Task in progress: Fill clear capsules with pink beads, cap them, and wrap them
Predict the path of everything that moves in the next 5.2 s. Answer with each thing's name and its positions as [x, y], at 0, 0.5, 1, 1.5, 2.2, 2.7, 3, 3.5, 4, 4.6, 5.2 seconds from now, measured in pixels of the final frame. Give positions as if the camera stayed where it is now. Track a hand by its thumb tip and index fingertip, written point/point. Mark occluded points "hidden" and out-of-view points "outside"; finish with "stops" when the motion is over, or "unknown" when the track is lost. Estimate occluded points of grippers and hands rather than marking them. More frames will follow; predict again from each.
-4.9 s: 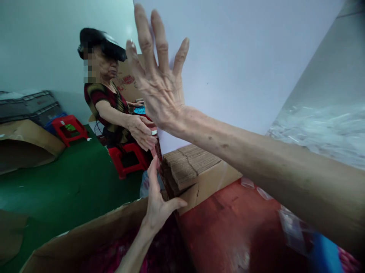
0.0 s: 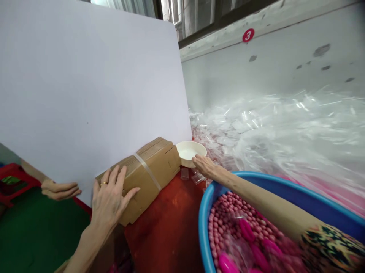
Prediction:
left hand: [138, 185]/[125, 167] [159, 239]/[159, 221] [203, 176]/[199, 167] [204, 177]/[201, 169] [192, 198]/[192, 191] [249, 225]/[248, 214] [243, 224]/[242, 214] [253, 234]/[252, 220] [233, 208]/[229, 200] [220, 205]/[227, 203] [261, 244]/[253, 223]

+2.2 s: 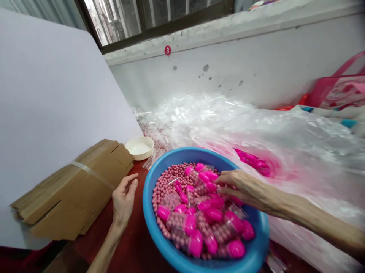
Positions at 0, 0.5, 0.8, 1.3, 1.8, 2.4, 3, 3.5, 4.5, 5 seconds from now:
clear capsule with pink beads: hidden hidden hidden hidden hidden hidden [171, 183] [171, 179] [174, 190] [169, 188]
left hand: [136, 180]/[138, 177] [180, 184]/[180, 178] [177, 185]/[177, 179] [179, 187]/[180, 179] [167, 177]/[166, 173] [156, 177]/[162, 174] [174, 187]/[173, 178] [175, 184]/[170, 180] [179, 194]/[177, 184] [175, 190]/[172, 182]

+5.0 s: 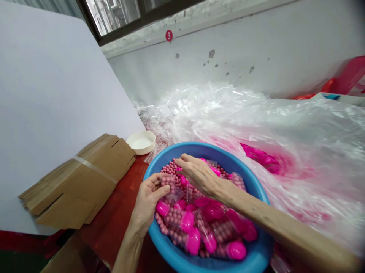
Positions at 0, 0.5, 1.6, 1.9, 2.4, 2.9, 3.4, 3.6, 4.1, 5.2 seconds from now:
clear capsule with pink beads: [167, 184] [161, 182] [162, 183] [169, 191] [169, 200] [169, 199] [166, 202] [166, 196] [169, 201] [166, 210]
pink capsule cap: hidden [190, 166] [176, 166] [177, 173] [171, 189] [174, 188] [168, 192] [170, 187] [173, 191] [170, 199]
left hand: [172, 187]/[170, 178] [167, 182]/[162, 175] [166, 184]/[163, 177] [172, 192]/[170, 183] [177, 198]/[177, 192] [174, 194]/[173, 178] [173, 194]/[171, 185] [171, 192]/[168, 179] [175, 197]/[169, 173] [179, 213]/[174, 198]

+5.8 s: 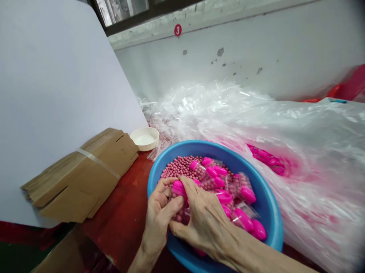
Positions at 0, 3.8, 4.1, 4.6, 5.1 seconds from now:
clear capsule with pink beads: [179, 203] outside hidden hidden hidden
pink capsule cap: [180, 189] outside hidden hidden hidden
left hand: [183, 194]/[177, 182] outside [172, 195]/[174, 195] [167, 187]/[171, 194] [171, 192]/[179, 200]
right hand: [177, 212]/[174, 189] outside [217, 205]/[212, 207] [179, 181]/[176, 177] [166, 189]/[169, 190]

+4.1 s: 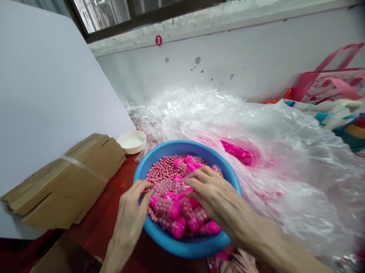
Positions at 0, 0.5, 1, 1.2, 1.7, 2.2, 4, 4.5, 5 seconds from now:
clear capsule with pink beads: hidden hidden hidden [159, 180] [157, 177] [155, 180] [137, 215] [150, 197] [154, 196]
left hand: [153, 190]/[156, 190] [152, 185]/[156, 190] [154, 188]/[161, 194] [147, 186]/[153, 188] [163, 189]/[161, 173] [164, 186]/[162, 173] [142, 214]/[136, 207] [155, 198]/[150, 190] [160, 195]/[154, 189]
right hand: [189, 192]/[186, 195] [164, 179]/[161, 175] [151, 187]/[155, 188] [154, 184]/[158, 183] [152, 182]/[154, 183] [157, 178]/[158, 178] [213, 146]/[211, 149] [232, 152]/[234, 151] [232, 155]/[236, 158]

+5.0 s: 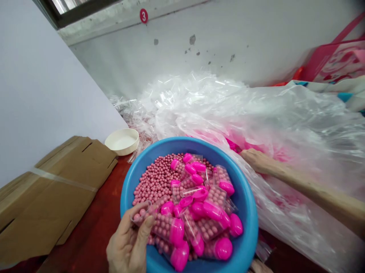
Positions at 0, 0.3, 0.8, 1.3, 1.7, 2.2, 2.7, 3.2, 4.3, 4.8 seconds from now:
clear capsule with pink beads: [145, 215] [149, 213] [150, 216] [173, 220] [171, 220] [174, 226] [176, 221] [173, 216] [164, 210] [162, 215]
pink capsule cap: hidden hidden [185, 179] [178, 190] [170, 204] [172, 223] [181, 210] [188, 187] hidden hidden
left hand: [151, 213]/[145, 204] [155, 214]/[149, 206] [154, 216]/[150, 208] [181, 222]/[179, 212] [176, 222]/[178, 206] [181, 230]/[183, 219] [181, 225]/[182, 206] [180, 225]/[176, 201] [171, 214]/[167, 199] [172, 216]/[170, 200]
right hand: [237, 151]/[242, 154] [208, 175]/[208, 180] [189, 183]/[196, 187] [180, 184]/[186, 175] [182, 210]/[172, 199] [196, 226]/[180, 227] [188, 200]/[205, 229] [194, 178]/[210, 202] [148, 179]/[151, 182] [152, 212]/[151, 217]

